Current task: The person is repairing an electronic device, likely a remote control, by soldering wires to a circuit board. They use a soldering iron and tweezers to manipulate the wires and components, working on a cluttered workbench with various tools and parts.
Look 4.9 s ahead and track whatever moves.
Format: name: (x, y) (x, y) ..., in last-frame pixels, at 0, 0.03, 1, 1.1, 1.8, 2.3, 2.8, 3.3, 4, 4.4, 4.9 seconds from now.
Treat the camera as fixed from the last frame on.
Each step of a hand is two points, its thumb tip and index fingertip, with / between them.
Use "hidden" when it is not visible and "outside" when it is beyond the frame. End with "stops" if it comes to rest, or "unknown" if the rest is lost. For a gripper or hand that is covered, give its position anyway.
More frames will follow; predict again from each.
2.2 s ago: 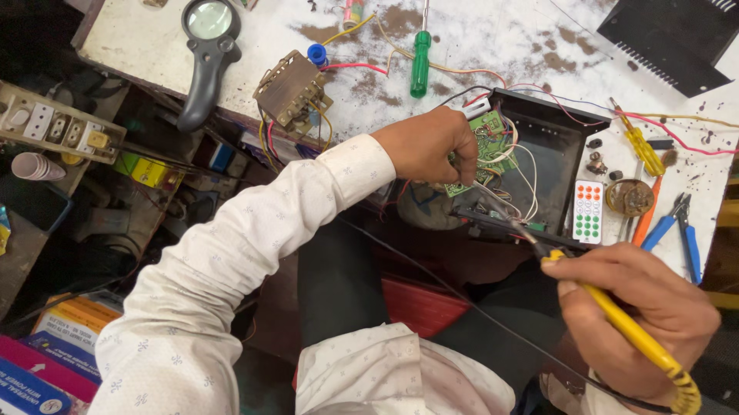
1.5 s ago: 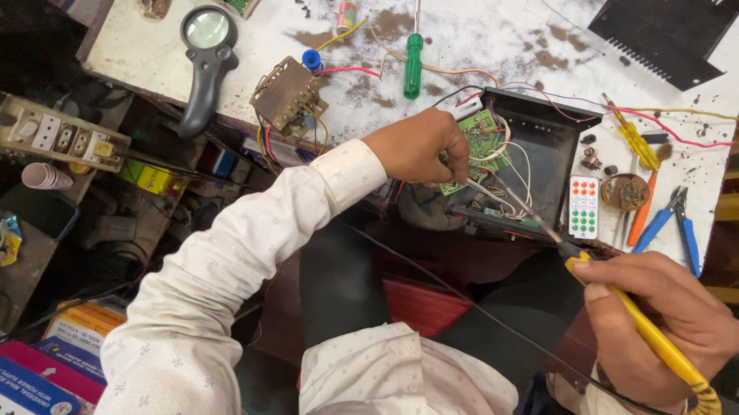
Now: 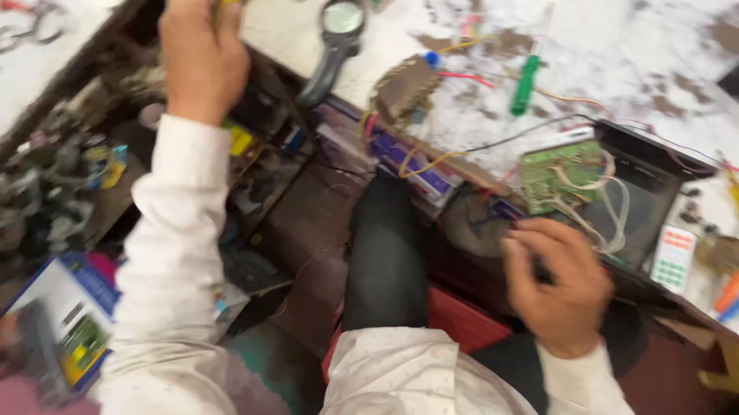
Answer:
yellow soldering iron: (229, 6) (230, 7) hidden hidden (324, 57) stops
metal tweezers: (533, 256) (554, 252) (722, 314) (714, 304) (651, 264) (603, 248) (597, 252) (606, 248) (605, 248) (615, 249) (596, 247)
white wires: (580, 221) (580, 221) (580, 221) (580, 221) (580, 221) (564, 219) stops
right hand: (515, 240)/(521, 234) (545, 244)/(551, 241) (700, 293)/(712, 296) (697, 284)/(708, 291) (613, 267)/(630, 257) (578, 238)/(586, 229) (569, 241)/(579, 229) (576, 239)/(588, 227) (576, 233)/(588, 231) (580, 235)/(590, 230) (569, 236)/(581, 229)

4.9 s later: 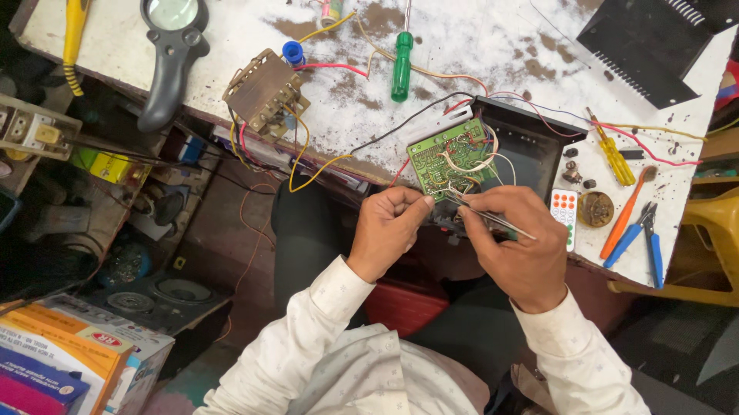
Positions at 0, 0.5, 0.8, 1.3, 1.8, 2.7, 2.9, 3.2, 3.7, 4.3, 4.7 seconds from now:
metal tweezers: (494, 218) (499, 218) (500, 218) (505, 213) (538, 204) (553, 196) (595, 195) (514, 207) (508, 199) (536, 195) outside
white wires: (454, 194) (454, 194) (455, 194) (457, 195) (479, 204) (489, 211) (491, 213) (482, 199) (478, 201) (488, 216) (489, 215)
left hand: (428, 199)/(427, 213) (429, 199)/(428, 213) (431, 199)/(429, 213) (437, 205)/(427, 203) (458, 205)/(456, 195) (472, 204)/(470, 193) (476, 202)/(472, 193) (474, 202)/(470, 197) (470, 201)/(474, 196) (470, 198)/(472, 197) (474, 200)/(468, 194)
right hand: (468, 210)/(478, 201) (471, 209)/(479, 199) (473, 210)/(482, 199) (478, 206)/(484, 196) (495, 197)/(510, 197) (518, 194)/(531, 189) (556, 198)/(552, 189) (495, 207)/(493, 192) (491, 209)/(490, 193) (517, 183)/(527, 185) (716, 201)/(696, 216)

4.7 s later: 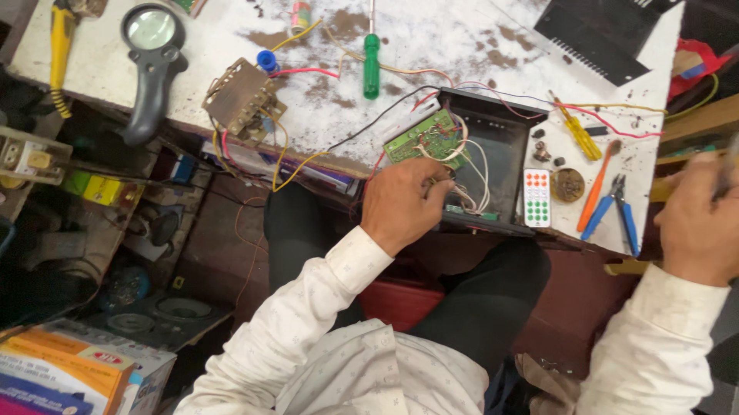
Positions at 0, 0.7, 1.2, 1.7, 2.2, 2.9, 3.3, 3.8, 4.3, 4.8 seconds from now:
yellow soldering iron: (61, 37) (61, 37) (61, 37) (61, 37) (61, 37) (61, 37) (61, 37) (53, 24) (231, 192) (624, 264)
metal tweezers: (730, 167) (617, 176) (497, 152) (484, 148) (523, 139) (624, 167) (245, 267) (104, 360) (123, 298) (388, 209)
round tin of soldering flux: (567, 184) (596, 176) (472, 180) (465, 183) (496, 173) (565, 181) stops
white wires: (464, 196) (462, 194) (463, 203) (469, 206) (461, 192) (452, 189) stops
left hand: (449, 183)/(443, 179) (443, 182)/(437, 178) (443, 177)/(437, 178) (446, 176)/(442, 175) (440, 178)/(435, 175) (377, 238)/(371, 220) (241, 261)/(266, 248) (92, 347)/(99, 323) (116, 289)/(128, 277) (409, 204)/(403, 190)
right hand: (679, 165)/(664, 182) (578, 196)/(604, 166) (484, 193)/(464, 168) (477, 196)/(459, 175) (506, 192)/(495, 163) (583, 190)/(583, 179) (270, 278)/(260, 248) (43, 80)/(36, 58) (232, 197)/(254, 176) (666, 301)/(636, 274)

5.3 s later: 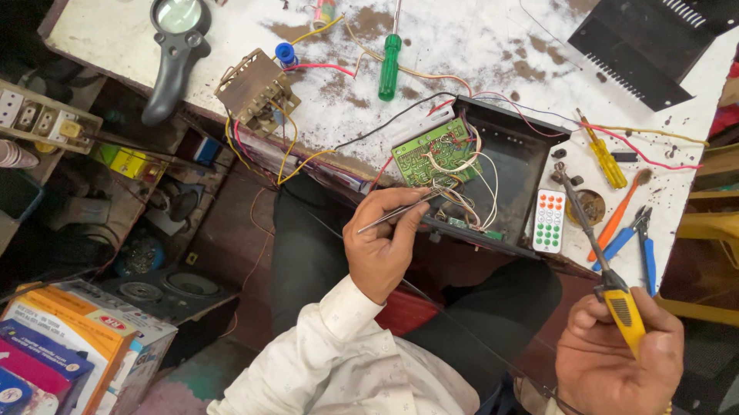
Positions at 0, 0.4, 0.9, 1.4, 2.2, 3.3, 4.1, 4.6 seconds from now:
yellow soldering iron: (618, 302) (611, 300) (610, 299) (613, 300) (623, 292) (612, 268) (561, 258) (555, 255)
left hand: (420, 206)/(416, 197) (421, 205)/(417, 197) (424, 206)/(420, 197) (413, 203)/(404, 200) (410, 200)/(403, 202) (415, 201)/(407, 208) stops
right hand: (661, 345)/(631, 314) (653, 340)/(624, 312) (650, 338)/(621, 311) (655, 339)/(627, 313) (665, 332)/(636, 308) (637, 287)/(637, 275) (544, 247)/(541, 228) (541, 243)/(537, 227)

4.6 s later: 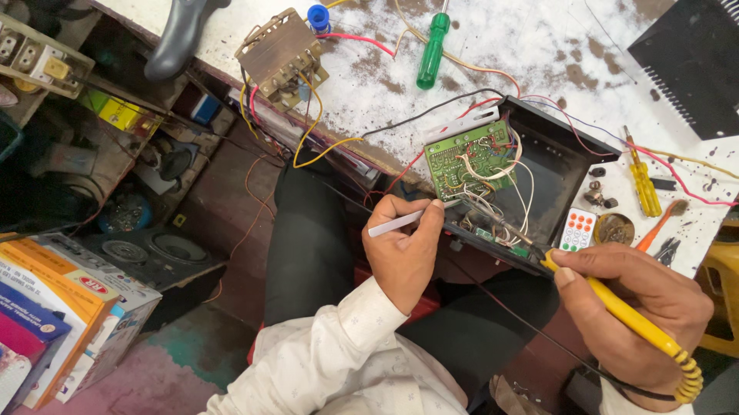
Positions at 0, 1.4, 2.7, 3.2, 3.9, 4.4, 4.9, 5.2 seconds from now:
yellow soldering iron: (583, 285) (484, 271) (625, 348) (585, 304) (580, 287) (579, 284) (587, 280) (606, 298)
right hand: (570, 271)/(570, 253) (446, 249)/(456, 280) (629, 365)/(630, 343) (567, 303)/(556, 284) (559, 284)/(546, 267) (558, 282)/(545, 264) (573, 283)/(563, 263) (594, 305)/(589, 283)

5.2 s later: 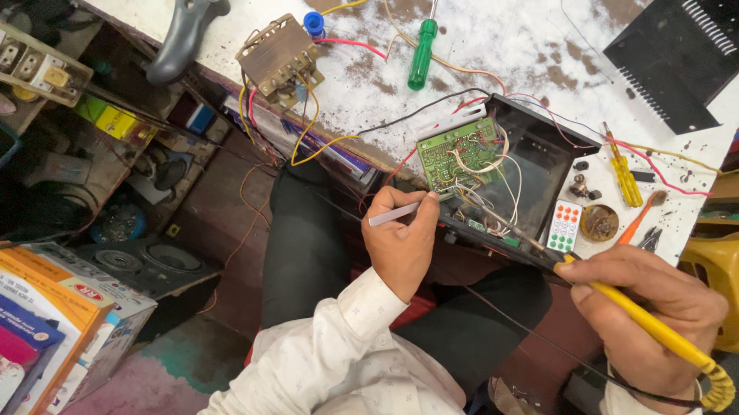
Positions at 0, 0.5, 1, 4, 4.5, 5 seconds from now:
yellow soldering iron: (595, 282) (604, 296) (588, 294) outside stops
metal tweezers: (406, 209) (406, 209) (383, 216) hidden (499, 27) (518, 37)
left hand: (434, 195)/(424, 206) (434, 195)/(426, 203) (405, 206)/(404, 208) (223, 68)/(220, 31) (495, 34)/(495, 24) (539, 42)/(528, 22)
right hand: (584, 289)/(579, 268) (601, 305)/(596, 281) (599, 327)/(605, 300) (446, 249)/(428, 243) (472, 274)/(467, 268) (476, 268)/(471, 264)

